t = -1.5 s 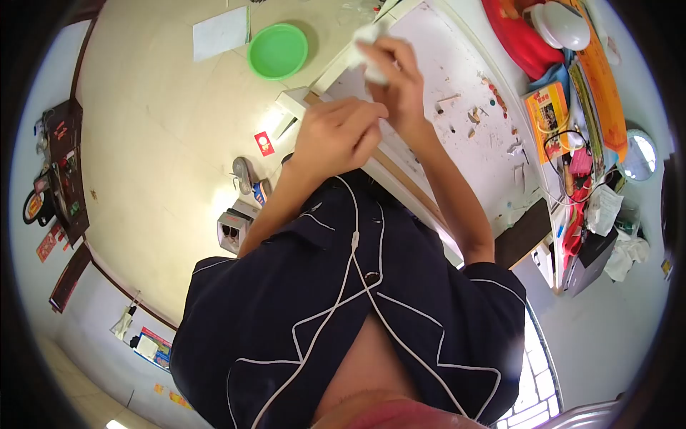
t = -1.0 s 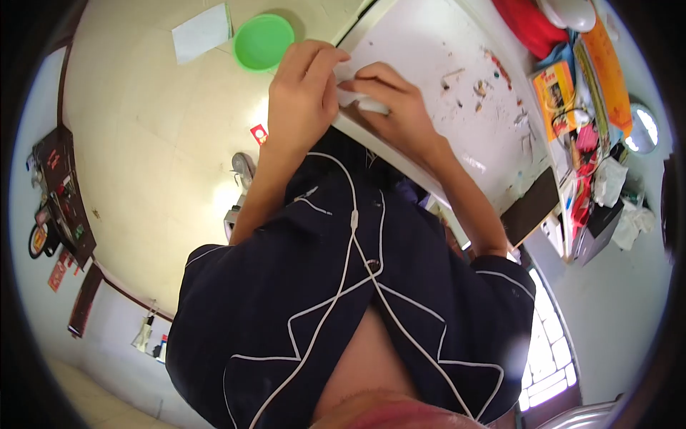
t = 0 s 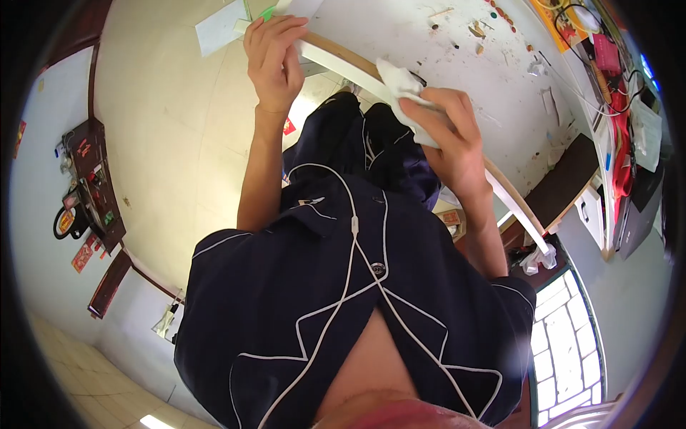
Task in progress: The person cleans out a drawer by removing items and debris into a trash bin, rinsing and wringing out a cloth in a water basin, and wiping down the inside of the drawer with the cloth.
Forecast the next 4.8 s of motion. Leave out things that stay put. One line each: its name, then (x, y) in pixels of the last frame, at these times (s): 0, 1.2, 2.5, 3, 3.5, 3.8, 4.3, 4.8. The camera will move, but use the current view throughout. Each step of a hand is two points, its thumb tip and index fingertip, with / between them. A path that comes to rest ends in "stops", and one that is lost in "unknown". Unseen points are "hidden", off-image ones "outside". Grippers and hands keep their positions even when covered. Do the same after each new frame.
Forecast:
white cleaning cloth: (407, 97) (328, 56) (487, 180) (517, 208) (541, 237) (536, 218) (439, 88) outside
left hand: (284, 40)/(303, 26) (311, 52)/(326, 35) (477, 178)/(496, 166) (504, 205)/(522, 198) (531, 239)/(546, 230) (527, 218)/(541, 206) (422, 73)/(420, 61) (344, 12)/outside
right hand: (427, 130)/(410, 106) (314, 104)/(316, 67) (482, 202)/(494, 195) (502, 226)/(519, 216) (534, 245)/(547, 240) (532, 223)/(546, 215) (438, 89)/(444, 66) (346, 4)/outside

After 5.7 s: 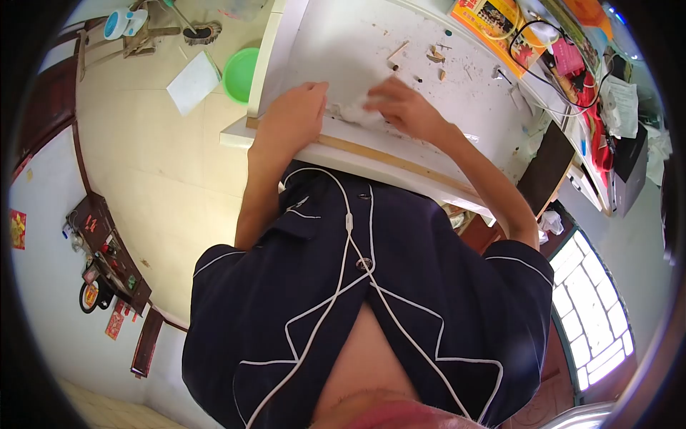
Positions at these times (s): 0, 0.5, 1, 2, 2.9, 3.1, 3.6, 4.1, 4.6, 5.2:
white cleaning cloth: (357, 110) (409, 130) (369, 121) (334, 105) (353, 63) (321, 35) (436, 102) (351, 13) (450, 98) (446, 47)
left hand: (320, 99)/(323, 86) (313, 101)/(317, 96) (310, 104)/(314, 101) (317, 96)/(316, 94) (332, 77)/(339, 57) (309, 44)/(315, 14) (414, 111)/(435, 95) (360, 13)/outside (440, 97)/(450, 91) (453, 48)/(452, 43)
right hand: (384, 116)/(368, 113) (414, 135)/(401, 135) (376, 124)/(366, 122) (338, 102)/(321, 101) (357, 77)/(347, 64) (323, 43)/(311, 33) (442, 114)/(434, 105) (349, 14)/(345, 4) (446, 103)/(446, 98) (443, 47)/(445, 35)

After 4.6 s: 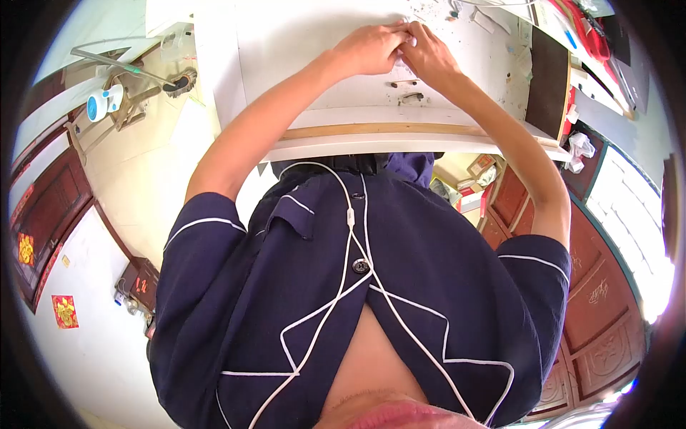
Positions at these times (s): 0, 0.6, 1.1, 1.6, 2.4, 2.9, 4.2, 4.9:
white cleaning cloth: (407, 45) outside (430, 62) (392, 6) (397, 67) (300, 81) (407, 78) (455, 94)
left hand: (395, 48)/(404, 38) outside (427, 50)/(436, 43) (391, 3)/outside (393, 65)/(396, 61) (299, 79)/(295, 71) (400, 77)/(394, 73) (428, 109)/(445, 108)
right hand: (407, 52)/(405, 47) (380, 2)/outside (436, 56)/(429, 45) (387, 10)/(381, 3) (398, 73)/(389, 61) (312, 83)/(298, 77) (419, 81)/(407, 82) (469, 107)/(459, 108)

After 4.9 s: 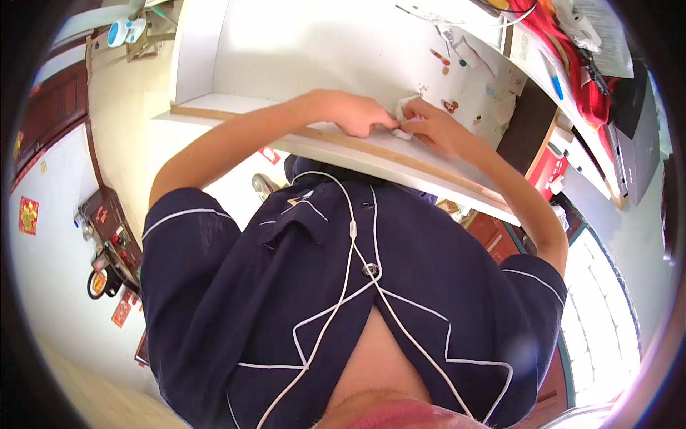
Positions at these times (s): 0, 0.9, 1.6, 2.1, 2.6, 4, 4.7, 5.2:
white cleaning cloth: (404, 118) (351, 77) (363, 45) (431, 104) (435, 40) (496, 92) (503, 94) (483, 154)
left hand: (369, 126)/(391, 130) (350, 81)/(351, 71) (361, 49)/(358, 34) (426, 102)/(430, 84) (431, 34)/(437, 22) (493, 90)/(509, 86) (500, 90)/(519, 88) (485, 132)/(495, 128)
right hand: (416, 135)/(403, 133) (367, 86)/(349, 80) (373, 48)/(362, 41) (435, 106)/(430, 97) (431, 35)/(430, 28) (496, 101)/(499, 94) (498, 102)/(503, 96) (491, 147)/(488, 146)

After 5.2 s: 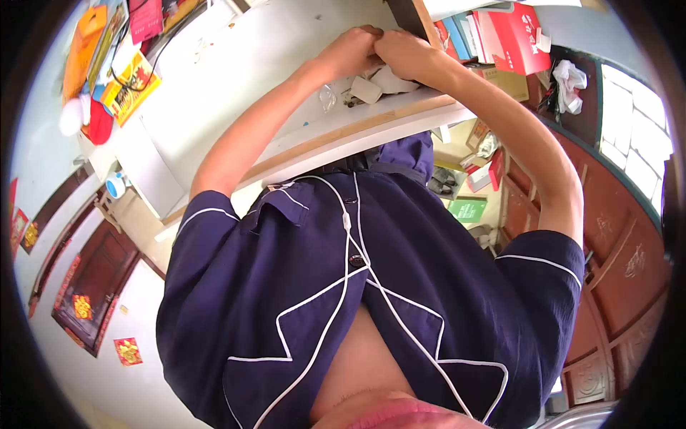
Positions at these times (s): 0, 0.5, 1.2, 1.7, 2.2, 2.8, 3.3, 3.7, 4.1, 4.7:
white cleaning cloth: (392, 75) (342, 68) (320, 70) (329, 95) (312, 91) (314, 76) (292, 85) (292, 75) stops
bunch of wrappers and paper scraps: (362, 90) (362, 90) (362, 90) (336, 102) (297, 111) (308, 99) (328, 111) (308, 120) (326, 113) (247, 115)
small debris and coins: (352, 101) (352, 101) (352, 101) (345, 104) (332, 105) stops
left hand: (376, 54)/(382, 42) (361, 51)/(366, 40) (346, 58)/(352, 51) (348, 76)/(356, 74) (279, 86)/(280, 75) (316, 103)/(315, 75) (326, 119)/(323, 116) (313, 123)/(302, 131) (330, 115)/(310, 127) (259, 72)/(256, 94)
right hand: (395, 62)/(394, 63) (379, 53)/(378, 49) (370, 62)/(371, 55) (374, 89)/(379, 85) (346, 75)/(358, 67) (343, 60)/(350, 51) (319, 74)/(326, 68) (307, 91)/(314, 86) (322, 70)/(330, 69) (329, 86)/(331, 80)

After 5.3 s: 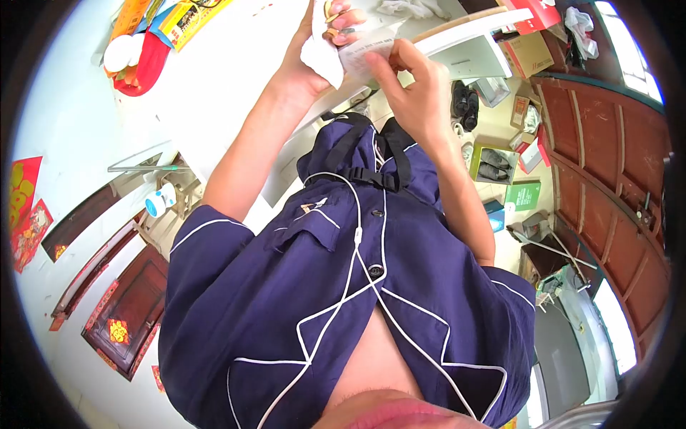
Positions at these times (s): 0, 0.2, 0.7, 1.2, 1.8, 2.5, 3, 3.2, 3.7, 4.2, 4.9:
white cleaning cloth: (411, 8) (411, 8) (411, 8) (411, 8) (411, 8) (411, 8) (411, 8) (411, 8) (411, 8) (411, 8) (362, 33)
bunch of wrappers and paper scraps: (325, 51) (377, 72) (485, 147) (456, 211) (430, 240) (420, 218) (428, 221) (428, 221) hidden hidden hidden
white printed paper packet: (367, 56) (420, 89) (485, 179) (450, 220) (428, 247) (422, 227) (427, 221) (427, 221) hidden hidden hidden
left hand: outside/(315, 16) outside/(382, 33) (520, 123)/(502, 139) (479, 212)/(465, 212) (437, 242)/(429, 239) (427, 218)/(424, 216) (431, 226)/(425, 230) (428, 238)/(424, 239) (404, 179)/(407, 172) (330, 87)/(329, 69) (328, 79)/(321, 70)
right hand: (360, 60)/(379, 66) (429, 97)/(440, 108) (489, 187)/(485, 193) (452, 225)/(450, 223) (426, 249)/(427, 246) (418, 230)/(423, 231) (421, 238)/(427, 234) (423, 238)/(422, 231) (395, 171)/(398, 164) (378, 14)/(380, 5) (374, 26)/(355, 25)

